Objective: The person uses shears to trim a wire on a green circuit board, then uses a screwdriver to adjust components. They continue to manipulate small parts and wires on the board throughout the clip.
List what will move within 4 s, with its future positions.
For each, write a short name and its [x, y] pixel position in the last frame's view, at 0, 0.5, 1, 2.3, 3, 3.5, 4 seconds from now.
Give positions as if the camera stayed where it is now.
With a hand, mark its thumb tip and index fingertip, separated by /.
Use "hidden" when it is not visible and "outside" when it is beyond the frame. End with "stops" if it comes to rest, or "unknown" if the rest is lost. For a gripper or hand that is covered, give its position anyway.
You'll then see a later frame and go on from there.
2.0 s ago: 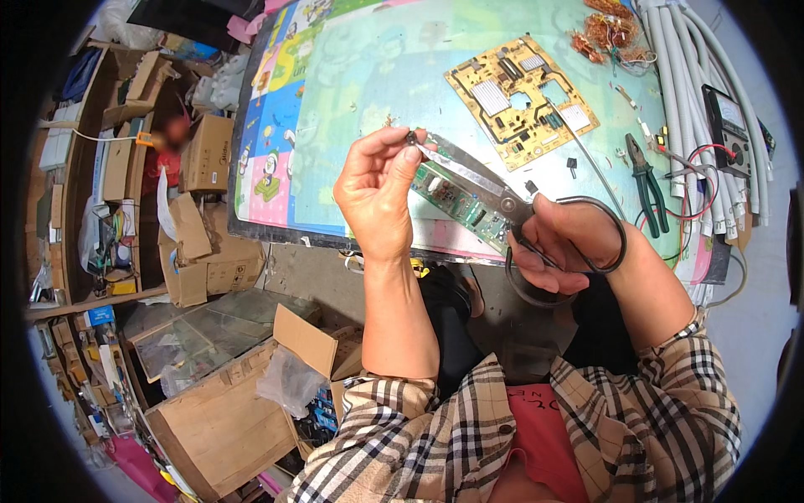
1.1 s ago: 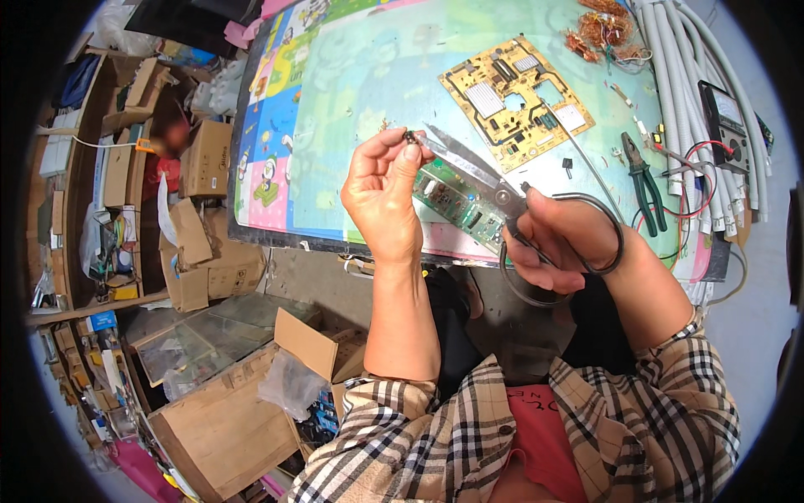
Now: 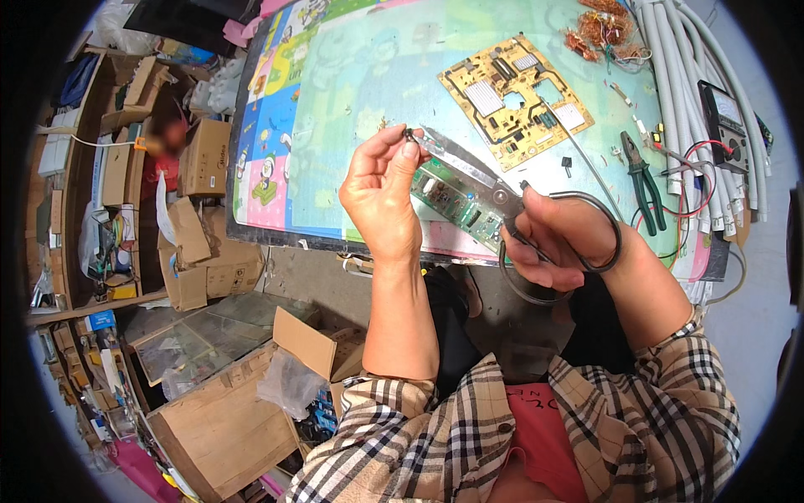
large black metal shears: [500, 196] [499, 198] [518, 143] [528, 134] [521, 134] [533, 131] [538, 118]
small black wire-wound coil component: [410, 133] [409, 137] [449, 141] [508, 165] [506, 166] [510, 171] [515, 178]
left hand: [412, 145]/[400, 130] [414, 147]/[396, 133] [450, 151]/[440, 135] [509, 177]/[506, 157] [507, 170]/[503, 157] [500, 173]/[505, 160] [499, 178]/[508, 161]
right hand: [526, 185]/[533, 263] [526, 183]/[534, 263] [515, 171]/[522, 186] [520, 165]/[514, 175] [513, 169]/[512, 176] [519, 169]/[516, 174] [539, 176]/[523, 177]

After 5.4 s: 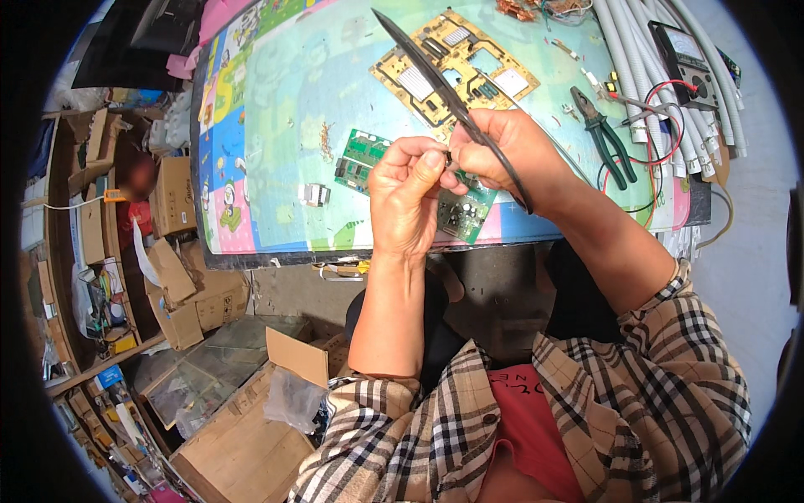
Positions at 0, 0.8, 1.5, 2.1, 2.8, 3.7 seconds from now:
large black metal shears: [460, 111] [450, 126] [458, 121] [482, 116] [461, 230] [530, 170]
small black wire-wound coil component: [447, 157] [451, 168] [457, 161] [425, 156] [390, 151] [426, 132]
left hand: [434, 153]/[436, 147] [446, 162]/[445, 172] [454, 165]/[454, 157] [447, 163]/[453, 156] [384, 156]/[398, 134] [413, 131]/[429, 118]
right hand: [455, 157]/[462, 158] [451, 173]/[464, 173] [462, 162]/[478, 166] [481, 136]/[493, 146] [472, 249]/[479, 237] [489, 122]/[488, 106]

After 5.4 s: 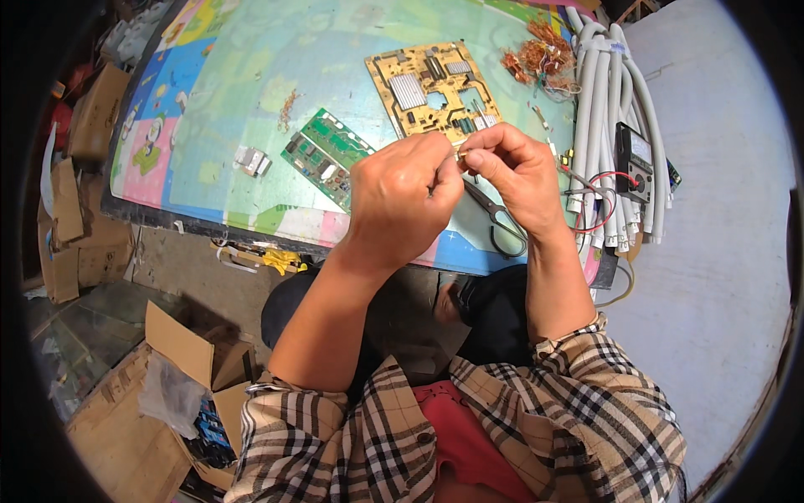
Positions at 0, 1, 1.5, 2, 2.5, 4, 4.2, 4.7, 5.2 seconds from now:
small black wire-wound coil component: [461, 158] [476, 145] [462, 148] [461, 153] [459, 158] [473, 143] [477, 133] [458, 140] [455, 147]
left hand: [446, 160]/[437, 173] [421, 152]/[420, 159] [456, 148]/[460, 140] [454, 158]/[454, 158] [446, 158]/[442, 163] [401, 145]/[398, 158] [413, 157]/[407, 169] [408, 143]/[411, 120] [441, 157]/[441, 165]
right hand: [472, 154]/[466, 150] [480, 134]/[475, 168] [469, 137]/[460, 159] [472, 138]/[461, 169] [466, 137]/[461, 166] [490, 134]/[472, 140] [489, 127]/[475, 128] [464, 145]/[464, 137] [460, 152]/[467, 146]

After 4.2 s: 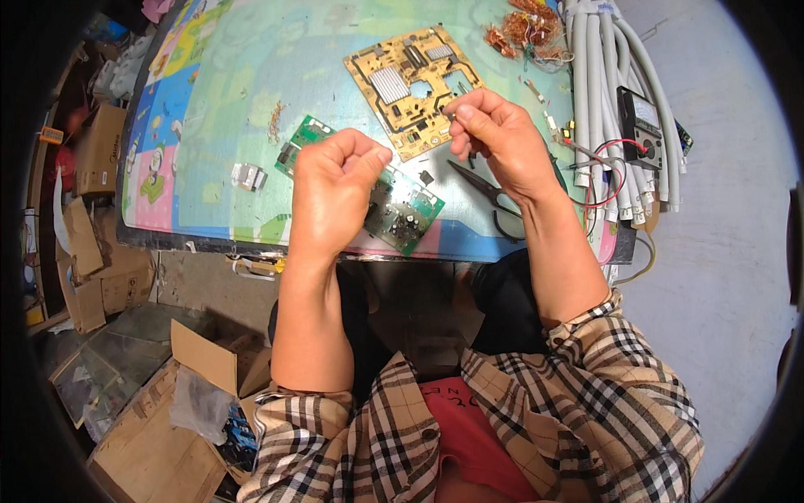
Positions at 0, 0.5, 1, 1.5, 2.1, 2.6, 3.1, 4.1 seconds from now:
small black wire-wound coil component: [452, 117] [433, 127] [427, 135] [418, 152] [425, 167] [458, 133] [457, 125] [426, 180]
left hand: [386, 153]/[382, 166] [378, 140]/[378, 115] [412, 148]/[414, 156] [412, 151]/[411, 163] [409, 162]/[408, 173] [397, 161]/[397, 167] [394, 161]/[391, 168] [411, 180]/[405, 200]
right hand: [463, 108]/[450, 112] [440, 131]/[440, 123] [434, 140]/[440, 132] [431, 151]/[416, 143] [435, 167]/[417, 162] [463, 128]/[450, 131] [456, 123]/[463, 135] [432, 162]/[436, 166]

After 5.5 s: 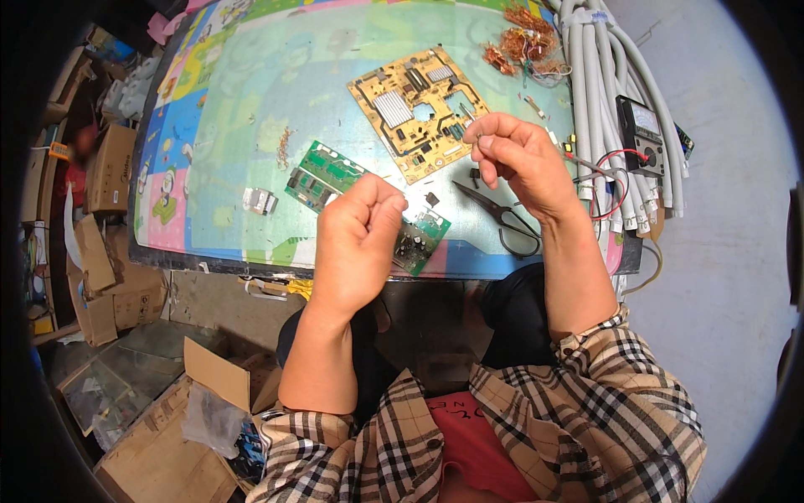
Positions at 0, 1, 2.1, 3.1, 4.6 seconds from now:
small black wire-wound coil component: [479, 141] [418, 215] [410, 240] [396, 209] [428, 162]
left hand: [396, 199]/[395, 217] [394, 238]/[382, 258] [295, 245]/[294, 264] [398, 219]/[389, 229] [357, 216]/[357, 227]
right hand: [481, 141]/[470, 138] [421, 205]/[411, 212] [415, 227]/[404, 231] [404, 201]/[389, 216] [440, 155]/[431, 163]

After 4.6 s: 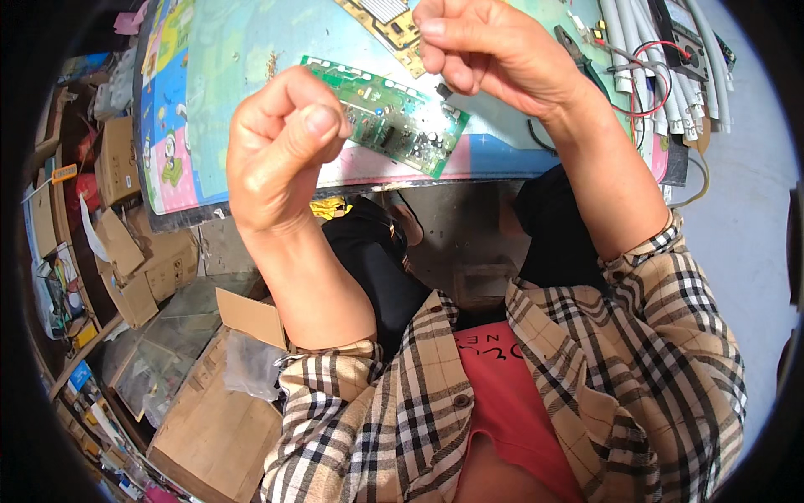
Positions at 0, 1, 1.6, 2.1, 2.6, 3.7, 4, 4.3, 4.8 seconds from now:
small black wire-wound coil component: [420, 33] [452, 1] [411, 52] [416, 62] [425, 61] [471, 42] [460, 50] hidden hidden
left hand: [315, 107]/[328, 124] [310, 99]/[311, 121] [393, 78]/[397, 88] [378, 85]/[379, 103] [367, 97]/[359, 119] [475, 99]/[465, 103] [454, 72]/[462, 82] [461, 80]/[474, 86] [464, 92]/[479, 100]
right hand: [433, 21]/[425, 35] outside/[440, 3] [415, 32]/[399, 63] [418, 39]/[395, 60] [423, 57]/[398, 53] [468, 30]/[456, 33] [461, 46]/[459, 46] [483, 56]/[481, 51] [486, 38]/[488, 53]

